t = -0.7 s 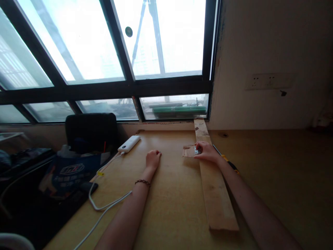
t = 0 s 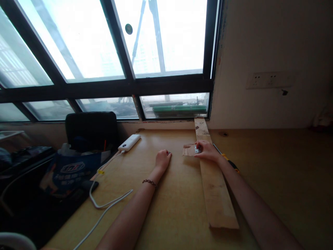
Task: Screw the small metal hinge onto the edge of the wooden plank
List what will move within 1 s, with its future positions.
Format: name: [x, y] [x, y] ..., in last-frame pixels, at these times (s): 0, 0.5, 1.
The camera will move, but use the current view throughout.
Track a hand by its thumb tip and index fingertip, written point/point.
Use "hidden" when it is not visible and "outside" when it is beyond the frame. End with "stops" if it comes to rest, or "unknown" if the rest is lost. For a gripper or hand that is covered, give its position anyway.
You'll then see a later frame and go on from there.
left hand: [170, 153]/[169, 155] [173, 154]/[170, 149] [189, 154]/[185, 143]

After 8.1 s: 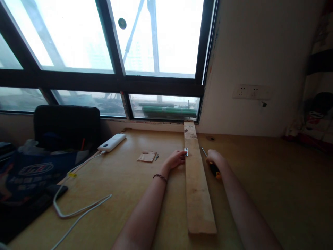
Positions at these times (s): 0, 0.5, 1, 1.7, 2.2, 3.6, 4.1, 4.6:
black and yellow screwdriver: [211, 165] [211, 133] [212, 125] [201, 130] [195, 132] [197, 130] [194, 131] [203, 131]
right hand: [210, 164]/[209, 160] [213, 132]/[211, 126] [208, 124]/[207, 129] [196, 131]/[198, 136] [192, 135]/[194, 131] [194, 133]/[197, 129] [193, 134]/[199, 121] [197, 132]/[199, 130]

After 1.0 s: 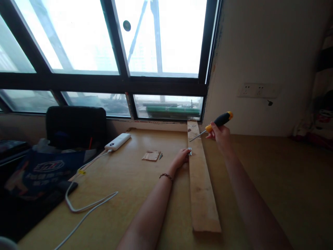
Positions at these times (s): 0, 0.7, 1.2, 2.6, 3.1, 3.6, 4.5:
black and yellow screwdriver: [215, 124] [204, 129] [198, 131] [200, 129] [198, 130] [206, 130] [208, 130]
right hand: [212, 123]/[210, 128] [199, 130]/[201, 135] [195, 134]/[197, 131] [198, 132]/[200, 128] [197, 133]/[202, 120] [200, 131]/[203, 129] [201, 130]/[207, 129]

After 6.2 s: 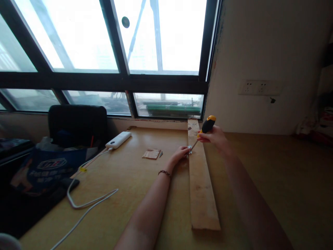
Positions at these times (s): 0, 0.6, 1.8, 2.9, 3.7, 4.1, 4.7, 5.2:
black and yellow screwdriver: [205, 128] [217, 143] [214, 152] stops
small dark screws: hidden hidden hidden hidden hidden hidden [181, 141] [186, 148]
left hand: [193, 149]/[192, 152] [192, 149]/[192, 152] [192, 149]/[190, 152] [191, 147]/[191, 146] [191, 147]/[191, 145] [191, 146]/[192, 144] [182, 141]/[183, 141] [187, 150]/[189, 148]
right hand: [198, 134]/[202, 131] [212, 138]/[216, 141] [194, 149]/[202, 141] [192, 150]/[200, 144] [191, 149]/[200, 144] unknown

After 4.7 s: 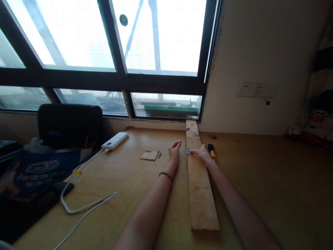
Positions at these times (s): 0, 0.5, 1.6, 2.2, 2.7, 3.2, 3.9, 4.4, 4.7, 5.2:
small metal hinge: [188, 150] [188, 150] [188, 151] [188, 151] [188, 150] [188, 150] [187, 150] [180, 149] [152, 151] [149, 154]
small dark screws: [181, 142] [185, 148] [186, 150] [170, 153] [165, 154] [161, 156] stops
left hand: [181, 142]/[182, 142] [186, 151]/[188, 149] [189, 151]/[189, 151] [170, 155]/[170, 150] [163, 154]/[162, 156] [182, 154]/[182, 155] [185, 153]/[186, 151] [181, 152]/[181, 149] [155, 153]/[154, 149] [151, 156]/[150, 153]
right hand: [190, 151]/[198, 145] [190, 151]/[199, 145] [190, 151]/[198, 144] [190, 151]/[198, 145] [190, 151]/[198, 145] [190, 151]/[198, 145] [191, 150]/[199, 145] [198, 150]/[207, 145] [211, 163]/[218, 155] [209, 166]/[215, 157]

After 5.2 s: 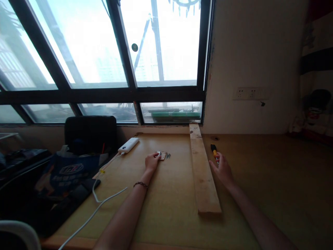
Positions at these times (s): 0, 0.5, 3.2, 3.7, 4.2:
long wooden plank: [201, 168] [201, 168] [131, 163] [129, 162] [127, 162]
left hand: [161, 156]/[159, 153] [161, 155]/[160, 153] [127, 158]/[128, 161] unknown
right hand: [211, 161]/[216, 154] [210, 163]/[214, 154] [211, 161]/[210, 162] [212, 161]/[211, 161] [218, 164]/[222, 162]

